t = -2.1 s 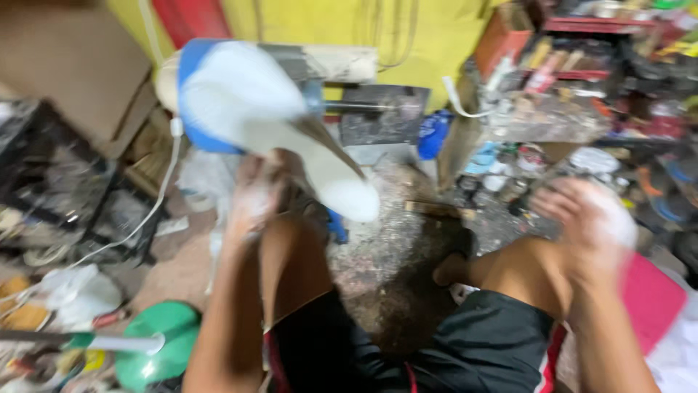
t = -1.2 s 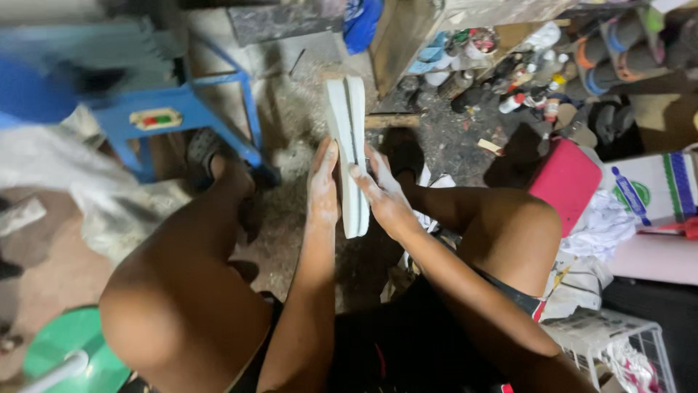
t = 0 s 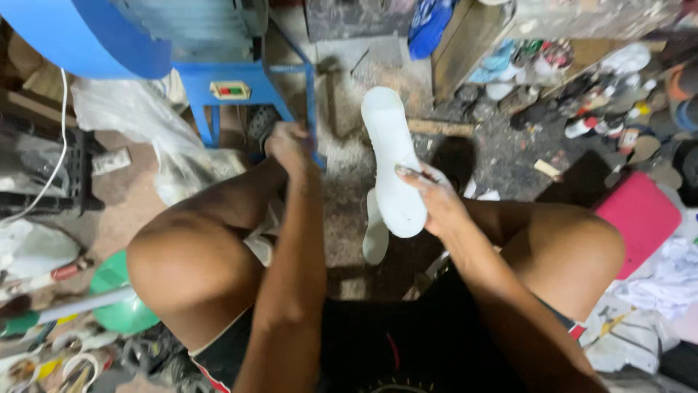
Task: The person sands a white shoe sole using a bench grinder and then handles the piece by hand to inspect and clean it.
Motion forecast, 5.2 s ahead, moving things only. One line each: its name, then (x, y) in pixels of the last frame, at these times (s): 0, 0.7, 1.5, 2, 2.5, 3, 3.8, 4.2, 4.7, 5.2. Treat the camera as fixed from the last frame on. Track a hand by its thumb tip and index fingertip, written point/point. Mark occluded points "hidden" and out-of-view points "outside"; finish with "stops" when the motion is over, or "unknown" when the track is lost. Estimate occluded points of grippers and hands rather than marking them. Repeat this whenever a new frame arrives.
white shoe sole: (393, 162) (394, 152) (408, 50) (402, 33) (409, 31) (412, 48) (391, 27) (397, 40) (406, 44) (411, 27)
left hand: (287, 117)/(290, 115) (239, 88)/(264, 95) (384, 22)/(411, 13) (377, 0)/outside outside (390, 17)/(416, 12) outside (372, 4)/(397, 1) (377, 7)/outside (390, 12)/outside
right hand: (400, 172)/(394, 163) (402, 157)/(394, 152) (424, 56)/(413, 50) (416, 31)/(408, 30) (422, 25)/(415, 27) (426, 49)/(413, 41) (405, 24)/(394, 21) (410, 42)/(398, 38) (420, 52)/(412, 49) (426, 20)/(416, 20)

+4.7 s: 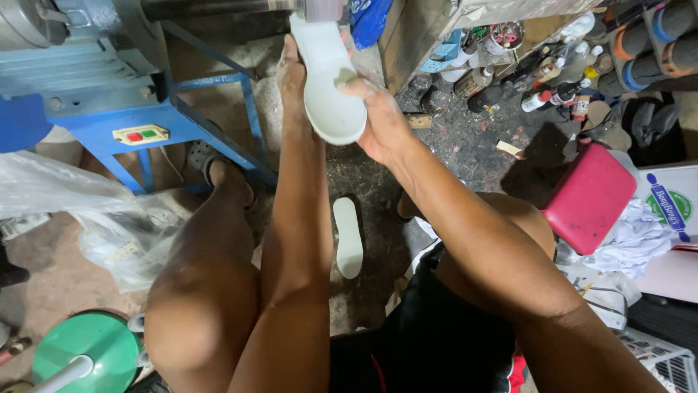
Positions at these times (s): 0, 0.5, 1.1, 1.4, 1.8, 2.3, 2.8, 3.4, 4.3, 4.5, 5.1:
white shoe sole: (329, 76) (332, 54) (335, 84) (333, 83) (330, 88) (325, 82) (322, 54) (331, 88) (340, 47) (331, 48) (336, 44)
left hand: (287, 39)/(318, 24) (306, 38)/(326, 18) (308, 52)/(329, 36) (296, 53)/(330, 38) (298, 49)/(325, 34) (293, 50)/(317, 34) (296, 13)/(322, 2) (259, 59)/(287, 49) (306, 62)/(314, 52) (303, 53)/(337, 40) (311, 34)/(351, 31)
right hand: (345, 89)/(337, 82) (345, 51)/(335, 46) (349, 94)/(341, 71) (344, 84)/(337, 74) (340, 92)/(339, 72) (345, 94)/(335, 81) (337, 51)/(327, 44) (371, 91)/(365, 82) (348, 64)/(344, 63) (337, 68)/(335, 67) (340, 44)/(339, 51)

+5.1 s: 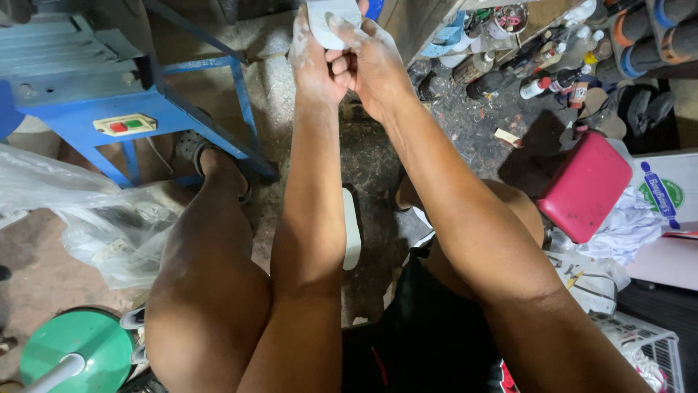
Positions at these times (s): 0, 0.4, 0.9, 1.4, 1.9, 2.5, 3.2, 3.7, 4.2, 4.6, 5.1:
white shoe sole: (334, 20) (335, 26) (339, 21) (338, 34) (311, 19) (319, 35) (334, 26) (338, 35) (325, 32) (318, 33) (318, 30)
left hand: (305, 6)/(350, 5) (304, 17)/(353, 10) (305, 12)/(354, 9) (302, 30)/(351, 20) (273, 1)/(321, 12) (283, 32)/(333, 28) (299, 8)/(342, 22) (302, 24)/(362, 27) (291, 23)/(335, 19) (284, 22)/(330, 25) (280, 26)/(325, 10)
right hand: (338, 21)/(337, 28) (339, 35)/(335, 38) (345, 27)/(340, 33) (346, 54)/(341, 48) (315, 21)/(312, 26) (326, 56)/(324, 49) (341, 24)/(337, 31) (349, 48)/(338, 42) (336, 43)/(327, 39) (328, 42)/(323, 33) (334, 55)/(327, 51)

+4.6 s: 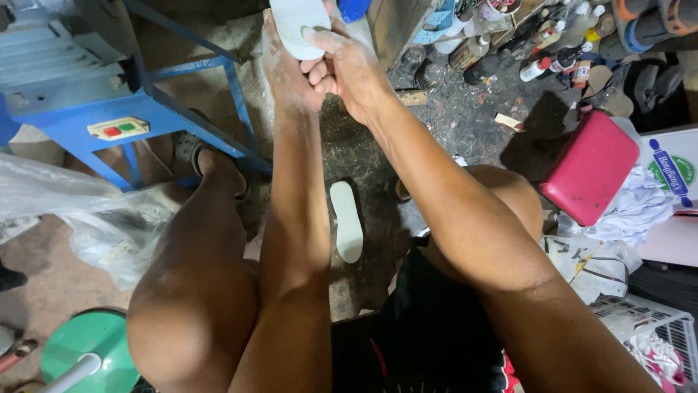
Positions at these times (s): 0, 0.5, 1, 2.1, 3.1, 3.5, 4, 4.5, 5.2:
white shoe sole: (300, 24) (298, 21) (298, 24) (296, 32) (315, 20) (311, 23) (299, 17) (278, 20) (250, 17)
left hand: (266, 16)/(311, 15) (261, 20)/(305, 1) (257, 12)/(306, 3) (263, 32)/(302, 15) (277, 6)/outside (300, 30)/(297, 15) (299, 35)/(279, 13) (302, 41)/(281, 21) (299, 27)/(270, 5)
right hand: (309, 32)/(305, 24) (316, 44)/(310, 41) (311, 35)/(305, 29) (318, 59)/(310, 53) (334, 27)/(320, 34) (367, 29)/(350, 37) (353, 33)/(348, 26) (348, 32)/(343, 20) (338, 18)/(324, 10)

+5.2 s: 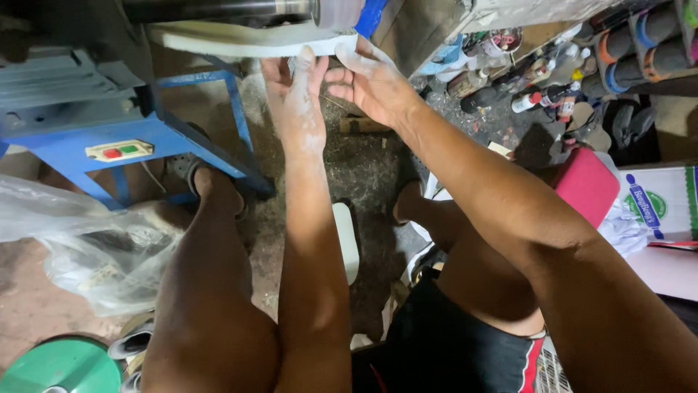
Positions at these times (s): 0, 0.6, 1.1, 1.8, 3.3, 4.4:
white shoe sole: (256, 40) (288, 68) (324, 79) (316, 87) (328, 92) (333, 84)
left hand: (307, 54)/(277, 30) (338, 62)/(288, 42) (335, 88)/(308, 38) (277, 41)/(320, 17) (289, 38)/(322, 25) (298, 34)/(337, 25)
right hand: (345, 48)/(331, 38) (345, 41)/(318, 41) (347, 48)/(338, 47) (324, 62)/(309, 55) (336, 66)/(317, 66) (343, 58)/(324, 57)

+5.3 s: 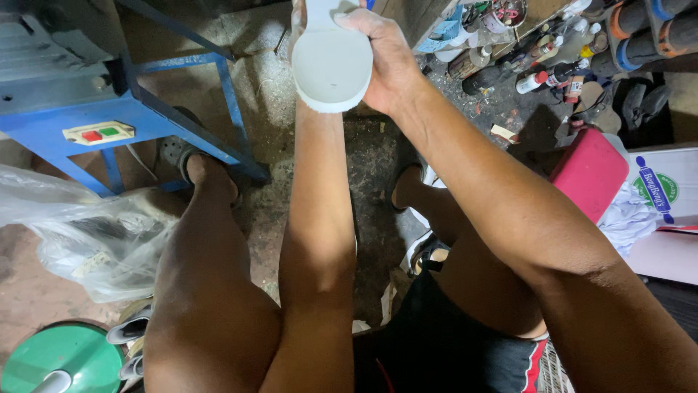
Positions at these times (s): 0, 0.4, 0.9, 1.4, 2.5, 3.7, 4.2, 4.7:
white shoe sole: (330, 50) (341, 63) (339, 64) (333, 46) (341, 80) (321, 90) (317, 72) (319, 94)
left hand: (300, 6)/outside (326, 18)/(355, 6) (299, 16)/(341, 4) (305, 2)/outside unknown
right hand: (343, 21)/(318, 15) (351, 37)/(327, 29) (349, 42)/(328, 33) (346, 16)/(321, 13) (351, 56)/(330, 54) (331, 66)/(313, 61) (327, 47)/(304, 44) (332, 71)/(312, 66)

